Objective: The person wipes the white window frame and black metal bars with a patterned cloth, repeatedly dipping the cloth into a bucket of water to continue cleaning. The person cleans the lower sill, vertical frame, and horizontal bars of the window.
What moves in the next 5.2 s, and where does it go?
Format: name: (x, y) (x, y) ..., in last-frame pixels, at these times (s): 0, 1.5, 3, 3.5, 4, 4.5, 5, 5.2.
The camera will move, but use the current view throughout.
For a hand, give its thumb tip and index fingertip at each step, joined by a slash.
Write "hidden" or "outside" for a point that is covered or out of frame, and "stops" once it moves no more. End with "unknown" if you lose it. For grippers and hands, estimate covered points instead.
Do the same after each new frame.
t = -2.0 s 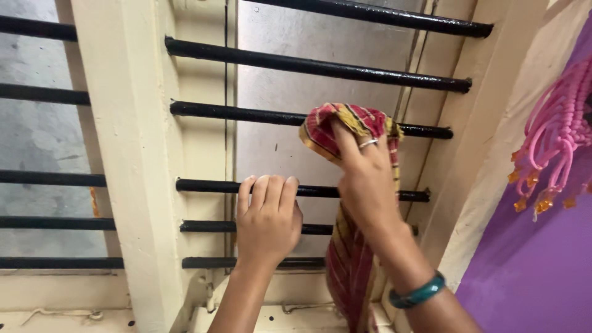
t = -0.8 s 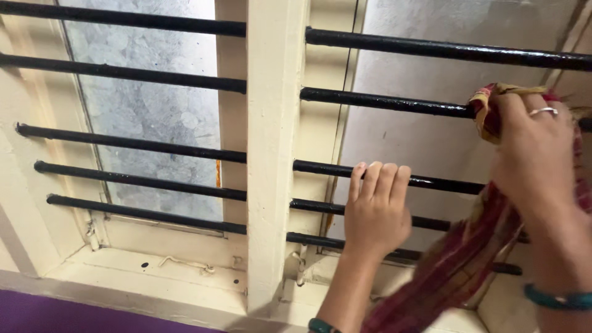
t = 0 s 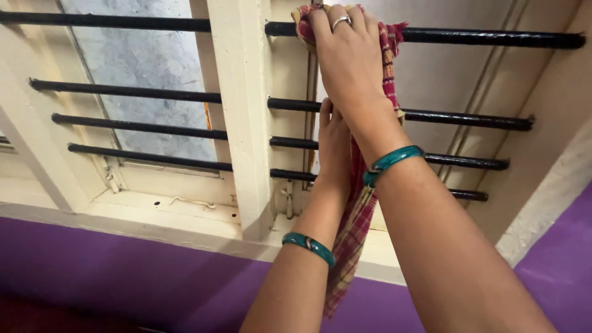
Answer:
red and yellow checked cloth: (370, 120) (401, 179) (299, 185) (416, 192) (332, 208) (367, 218) (332, 214) (328, 207)
left hand: (363, 120)/(366, 100) (265, 146)/(235, 129) (262, 152)/(235, 133) (261, 152)/(235, 132) (261, 155)/(236, 136) stops
right hand: (329, 39)/(320, 16) (438, 104)/(439, 89) (289, 183)/(287, 170) (376, 176)/(379, 161) (331, 210)/(328, 197) (336, 202)/(333, 189) (299, 209)/(291, 189) (302, 208)/(292, 190)

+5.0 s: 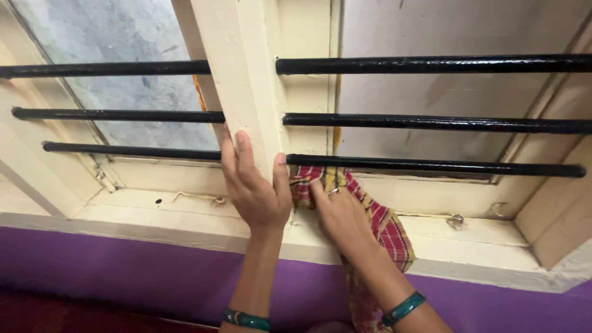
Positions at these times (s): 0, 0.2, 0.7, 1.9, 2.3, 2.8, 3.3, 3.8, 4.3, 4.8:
red and yellow checked cloth: (370, 215) (364, 204) (347, 197) (362, 236) (378, 250) (392, 265) (408, 250) (447, 243) (418, 246) (428, 249)
left hand: (278, 154)/(240, 135) (278, 152)/(240, 134) (277, 153)/(239, 133) (273, 155)/(235, 135) (274, 155)/(238, 134) (274, 159)/(238, 138) (275, 159)/(239, 137) (272, 161)/(240, 141) stops
right hand: (327, 208)/(316, 184) (331, 206)/(318, 184) (326, 200)/(311, 180) (330, 233)/(336, 222) (323, 241)/(323, 226) (352, 260)/(353, 243) (354, 240)/(362, 230) (420, 238)/(436, 226) (381, 234)/(393, 214) (377, 236)/(394, 225)

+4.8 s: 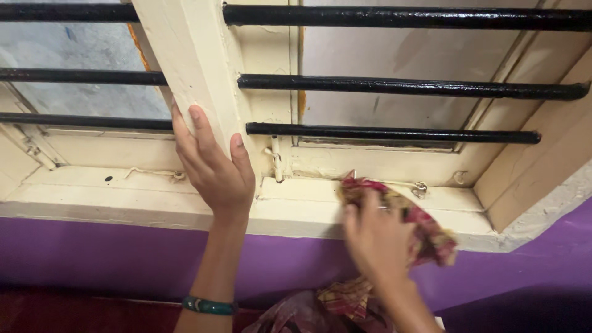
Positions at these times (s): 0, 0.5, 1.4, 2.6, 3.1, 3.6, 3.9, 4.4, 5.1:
red and yellow checked cloth: (398, 217) (383, 210) (371, 302) (575, 221) outside outside outside hidden outside
left hand: (235, 134)/(193, 110) (253, 169)/(215, 145) (365, 303)/(360, 266) (343, 278)/(340, 269) unknown
right hand: (350, 208)/(366, 196) (349, 212)/(362, 204) (397, 307)/(392, 266) (572, 213)/outside (576, 223)/outside outside outside unknown

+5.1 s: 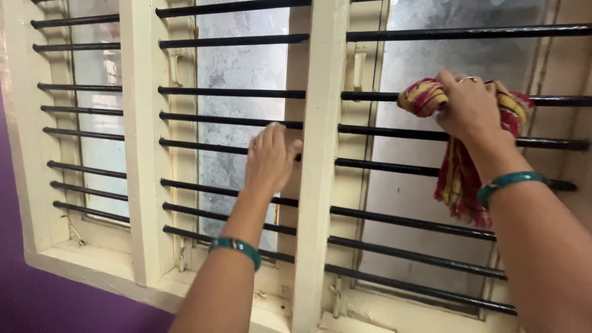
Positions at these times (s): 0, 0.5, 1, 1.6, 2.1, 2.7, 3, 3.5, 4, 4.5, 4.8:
red and yellow checked cloth: (467, 139) hidden hidden outside outside outside outside outside outside outside outside
left hand: (301, 145)/(282, 125) (287, 135)/(291, 119) (267, 162)/(271, 146) outside outside outside outside outside outside outside outside

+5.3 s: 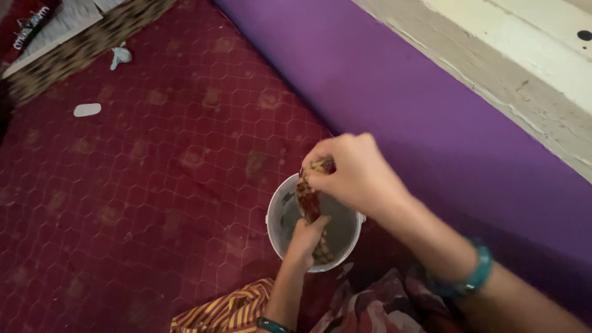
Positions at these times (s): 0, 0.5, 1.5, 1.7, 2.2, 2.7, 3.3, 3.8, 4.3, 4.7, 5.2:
red and yellow checked cloth: (311, 203) (308, 227) (313, 223) (312, 215) (319, 221) (325, 227) (322, 201) (311, 207) hidden hidden hidden
left hand: (327, 216)/(326, 223) (303, 205)/(321, 203) (325, 219)/(333, 222) (331, 239)/(325, 238) (325, 231)/(327, 227) (330, 210)/(332, 206) (358, 209)/(350, 206) (337, 233)/(330, 216) (327, 218)/(324, 216) (329, 222)/(321, 224) (322, 220)/(316, 215)
right hand: (316, 175)/(308, 167) (307, 215)/(304, 210) (301, 184)/(297, 199) (301, 193)/(301, 189) (317, 203)/(321, 196) (298, 208)/(302, 214) (343, 160)/(320, 149) (278, 171)/(263, 166) (297, 182)/(297, 180) (308, 194)/(311, 170) (315, 201)/(315, 169)

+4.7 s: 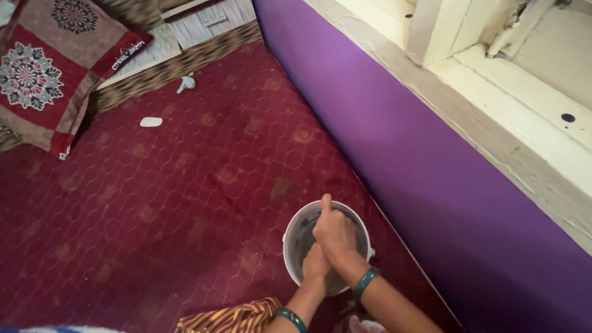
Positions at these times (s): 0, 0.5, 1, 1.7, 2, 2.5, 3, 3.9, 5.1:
red and yellow checked cloth: hidden hidden (344, 254) (253, 93) outside outside hidden hidden outside
left hand: (340, 249)/(332, 250) (334, 247)/(329, 242) (334, 247)/(323, 241) (282, 117)/(261, 120) (250, 15)/(227, 29) unknown
right hand: (325, 218)/(330, 197) (330, 225)/(334, 196) (360, 233)/(366, 227) (264, 91)/(257, 64) (212, 8)/outside outside unknown

